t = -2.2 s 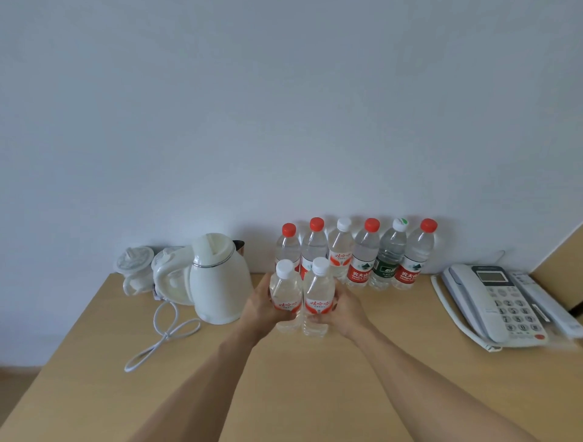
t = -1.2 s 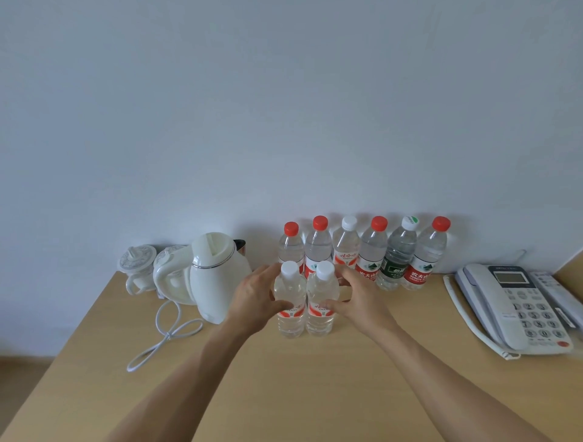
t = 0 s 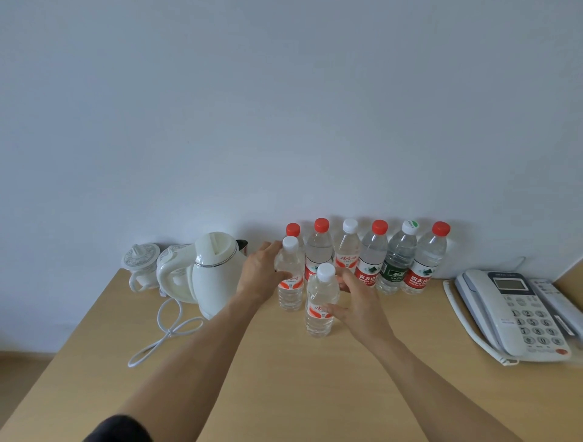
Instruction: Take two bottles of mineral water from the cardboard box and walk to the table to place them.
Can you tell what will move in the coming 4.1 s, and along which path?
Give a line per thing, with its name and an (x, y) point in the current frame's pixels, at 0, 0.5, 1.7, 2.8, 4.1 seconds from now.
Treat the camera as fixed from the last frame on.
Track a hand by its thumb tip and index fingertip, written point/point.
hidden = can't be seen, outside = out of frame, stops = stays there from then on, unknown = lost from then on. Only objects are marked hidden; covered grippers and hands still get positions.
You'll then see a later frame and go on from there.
white-capped water bottle with red and white label: (322, 301) (324, 289) (320, 276) (319, 282) (319, 282)
left hand: (290, 277)/(283, 251) (291, 278)/(287, 246) (289, 264)/(286, 244) (272, 257)/(273, 237) outside
right hand: (320, 309)/(325, 273) (323, 292)/(328, 267) (322, 272)/(327, 251) (339, 273)/(336, 248) outside

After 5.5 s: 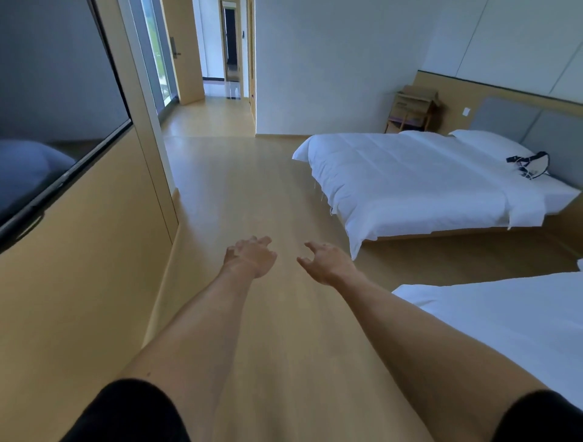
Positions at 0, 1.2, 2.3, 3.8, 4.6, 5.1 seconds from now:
left hand: (272, 250)/(267, 237) (286, 145)/(283, 144) (271, 109)/(269, 109) (270, 94)/(271, 94) (290, 88)/(291, 88) (305, 85)/(307, 85)
right hand: (299, 255)/(308, 244) (302, 149)/(306, 149) (284, 114)/(287, 115) (278, 94)/(281, 96) (294, 90)/(298, 92) (308, 87)/(312, 88)

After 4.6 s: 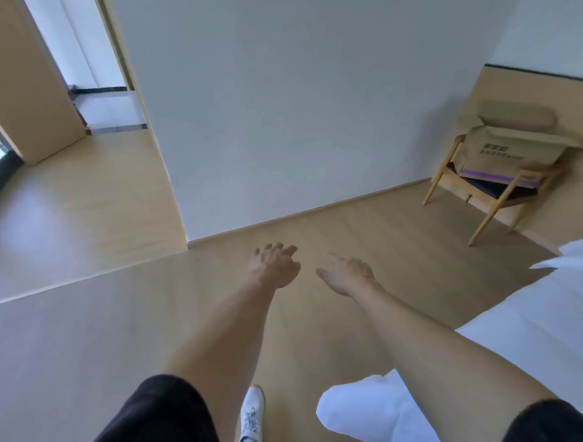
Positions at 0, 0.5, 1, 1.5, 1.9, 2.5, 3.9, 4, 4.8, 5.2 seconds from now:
left hand: (296, 260)/(294, 246) (333, 193)/(336, 188) (371, 175)/(374, 173) (424, 153)/(425, 152) (467, 151)/(469, 153) (506, 140)/(509, 143) (548, 115)/(544, 115) (546, 115)/(541, 115) (514, 131)/(506, 132) (507, 135)/(500, 135)
right hand: (318, 269)/(327, 258) (348, 203)/(361, 201) (384, 186)/(395, 186) (438, 161)/(447, 162) (481, 158)/(489, 162) (520, 140)/(531, 143) (560, 116)/(563, 116) (558, 117)/(561, 117) (528, 134)/(525, 135) (526, 138)/(523, 139)

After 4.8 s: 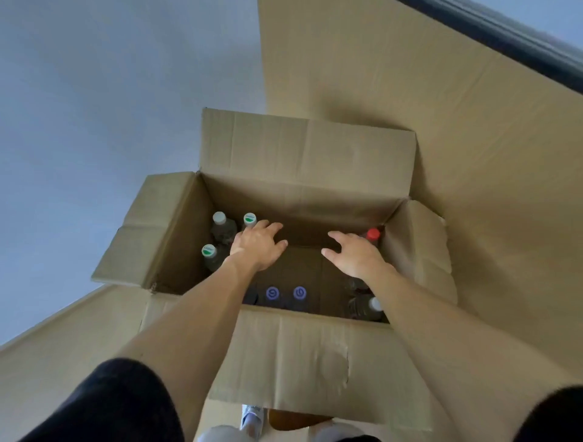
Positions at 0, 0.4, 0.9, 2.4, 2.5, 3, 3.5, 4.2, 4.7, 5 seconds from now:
green-label C'estbon water bottle: (251, 223) (251, 223) (251, 223) (251, 223) (251, 223) (257, 236) (281, 251) (284, 257) (286, 240) (291, 218)
green-label C'estbon water bottle: (214, 258) (214, 258) (225, 263) (309, 251) (308, 250) (306, 249) (306, 249) (307, 251) (322, 249) (335, 227)
left hand: (285, 239)/(280, 222) (280, 235)/(274, 219) (236, 237)/(228, 222) (301, 248)/(308, 236) (299, 250)/(307, 235) (250, 233)/(252, 215) (283, 249)/(283, 237) (280, 271)/(278, 244) (285, 255)/(290, 234) (302, 216)/(299, 203)
right hand: (323, 247)/(330, 230) (326, 246)/(332, 231) (322, 247)/(329, 233) (348, 252)/(356, 234) (346, 253)/(353, 234) (334, 258)/(340, 238) (324, 263)/(331, 241) (302, 268)/(311, 245) (319, 262)/(323, 236) (339, 227)/(330, 213)

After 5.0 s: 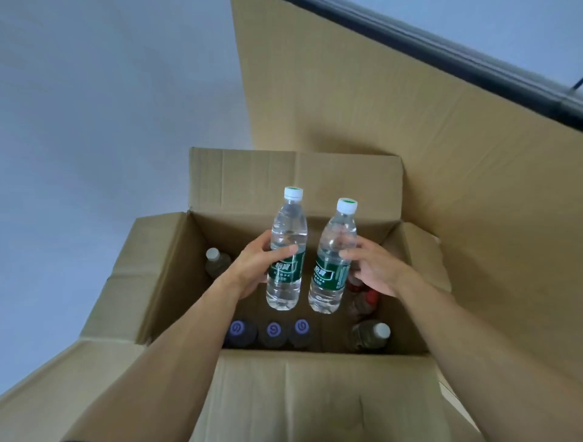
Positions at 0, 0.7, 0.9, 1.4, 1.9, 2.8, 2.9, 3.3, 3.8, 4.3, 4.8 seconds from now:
green-label C'estbon water bottle: (287, 251) (277, 240) (266, 249) (157, 322) outside hidden hidden hidden hidden hidden hidden
green-label C'estbon water bottle: (333, 258) (326, 241) (310, 242) (215, 283) outside hidden hidden hidden hidden hidden hidden
left hand: (299, 251)/(294, 235) (288, 213)/(279, 217) (276, 223)/(272, 225) (152, 291)/(177, 282) outside unknown
right hand: (337, 258)/(326, 242) (318, 208)/(300, 222) (296, 209)/(282, 226) (179, 257)/(180, 269) outside unknown

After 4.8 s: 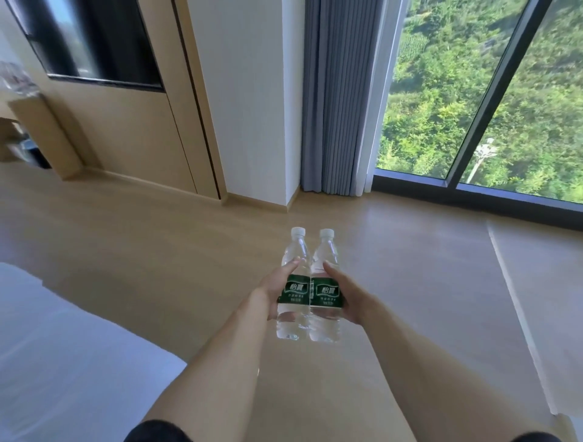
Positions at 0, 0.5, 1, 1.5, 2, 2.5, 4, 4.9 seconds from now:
green-label C'estbon water bottle: (294, 285) (287, 233) (234, 187) (176, 173) (139, 156) (109, 154) (2, 126) outside
green-label C'estbon water bottle: (326, 287) (311, 232) (254, 183) (194, 169) (155, 150) (124, 150) (17, 124) outside
left hand: (304, 259)/(313, 281) (291, 211)/(303, 233) (234, 168)/(247, 189) (175, 156)/(184, 173) (136, 139)/(143, 155) (105, 140)/(113, 154) outside/(8, 125) outside
right hand: (318, 265)/(310, 281) (302, 214)/(298, 232) (247, 170)/(245, 184) (185, 157)/(186, 171) (144, 142)/(147, 154) (111, 141)/(115, 155) (3, 116)/(8, 129) outside

